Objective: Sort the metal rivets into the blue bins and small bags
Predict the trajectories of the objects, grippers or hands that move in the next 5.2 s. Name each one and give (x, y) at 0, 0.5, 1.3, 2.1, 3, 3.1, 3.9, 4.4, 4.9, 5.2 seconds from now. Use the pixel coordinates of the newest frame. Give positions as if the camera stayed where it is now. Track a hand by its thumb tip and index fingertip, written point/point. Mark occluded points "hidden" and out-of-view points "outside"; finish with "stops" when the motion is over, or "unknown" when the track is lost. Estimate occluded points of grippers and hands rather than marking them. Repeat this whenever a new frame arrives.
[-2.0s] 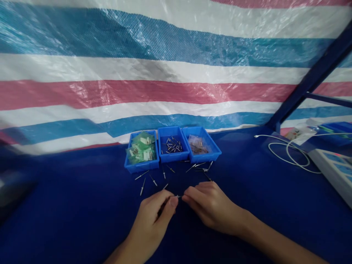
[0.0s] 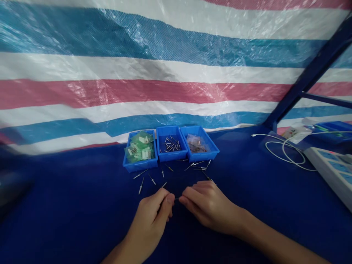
slim metal rivet: (177, 199) (175, 163) hidden hidden hidden hidden hidden hidden hidden hidden
slim metal rivet: hidden (165, 196) (160, 199) (172, 192) (173, 194) (173, 195) (172, 197) (172, 197) (171, 199) (171, 196)
left hand: (172, 193)/(171, 212) (154, 177)/(156, 192) (152, 182)/(155, 191) (167, 192)/(169, 200) (170, 194)/(167, 212) (170, 194)/(168, 213) (168, 194)/(166, 215) (168, 194)/(167, 211) (169, 196)/(169, 208) (166, 191)/(163, 216)
right hand: (182, 198)/(187, 206) (180, 166)/(183, 172) (173, 201)/(167, 203) (175, 198)/(173, 205) (178, 193)/(179, 204) (177, 193)/(179, 204) (177, 196)/(180, 206) (178, 197)/(181, 206) (178, 198)/(182, 208) (175, 200)/(179, 205)

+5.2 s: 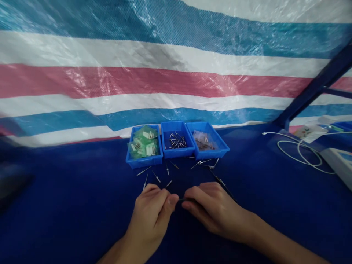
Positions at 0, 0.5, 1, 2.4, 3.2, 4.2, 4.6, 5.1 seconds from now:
slim metal rivet: (181, 199) (181, 186) (185, 146) hidden hidden hidden hidden hidden
left hand: (174, 192)/(170, 219) (174, 184)/(172, 204) (173, 194)/(172, 213) (174, 207)/(183, 214) (176, 205)/(185, 191) (179, 200)/(184, 200) (177, 197)/(180, 194) (179, 197)/(182, 193)
right hand: (185, 203)/(187, 207) (189, 186)/(191, 199) (189, 146)/(189, 147) (212, 177)/(214, 184) (174, 198)/(180, 210) (182, 200)/(186, 209) (186, 189)/(192, 203) (183, 195)/(194, 213)

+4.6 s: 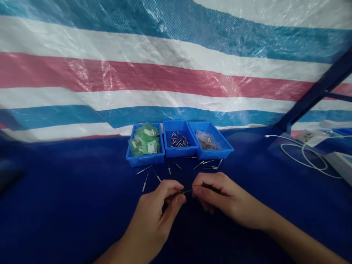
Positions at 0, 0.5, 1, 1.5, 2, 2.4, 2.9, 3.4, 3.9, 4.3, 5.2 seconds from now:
slim metal rivet: (187, 191) (187, 193) (186, 197) (186, 200) (184, 195) (187, 194) (183, 203) (195, 163) (181, 140) hidden hidden
left hand: (182, 196)/(185, 193) (183, 196)/(187, 192) (180, 194)/(176, 217) (182, 194)/(177, 225) (177, 192)/(177, 217) (182, 193)/(182, 204) (178, 191)/(174, 220) (175, 197)/(177, 213) (170, 205)/(180, 211) (169, 203)/(180, 204) (167, 204)/(182, 210)
right hand: (191, 187)/(198, 202) (188, 193)/(200, 214) (187, 196)/(195, 211) (186, 203)/(196, 214) (188, 197)/(195, 213) (189, 195)/(197, 212) (188, 199)/(195, 214) (201, 163)/(199, 168) (182, 138)/(183, 141) (186, 162)/(179, 159) (182, 190)/(166, 182)

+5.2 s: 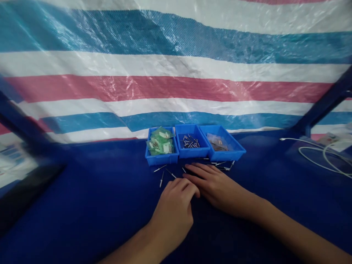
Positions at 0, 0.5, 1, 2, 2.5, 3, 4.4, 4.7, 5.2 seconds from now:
slim metal rivet: (184, 170) hidden hidden hidden hidden hidden (194, 184) stops
left hand: (184, 195)/(198, 201) (182, 192)/(197, 201) (185, 193)/(198, 200) (184, 190)/(196, 202) (183, 192)/(195, 201) (183, 191)/(199, 196) (192, 185)/(197, 189) (193, 185)/(197, 189) (194, 186)/(198, 192)
right hand: (197, 184)/(182, 177) (206, 182)/(194, 182) (217, 187)/(194, 183) (202, 192)/(200, 198) (201, 193)/(198, 195) (199, 196)/(198, 198) (200, 185)/(199, 190) (199, 187)/(197, 188) (200, 186)/(197, 188)

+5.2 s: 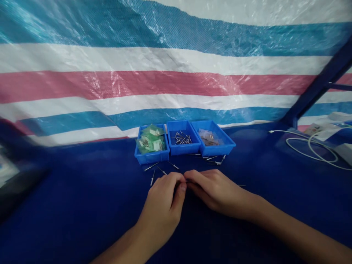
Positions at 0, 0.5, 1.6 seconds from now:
left hand: (182, 184)/(186, 190) (183, 186)/(188, 191) (185, 194)/(199, 191)
right hand: (188, 184)/(185, 186) (189, 184)/(188, 190) (189, 177)/(187, 181)

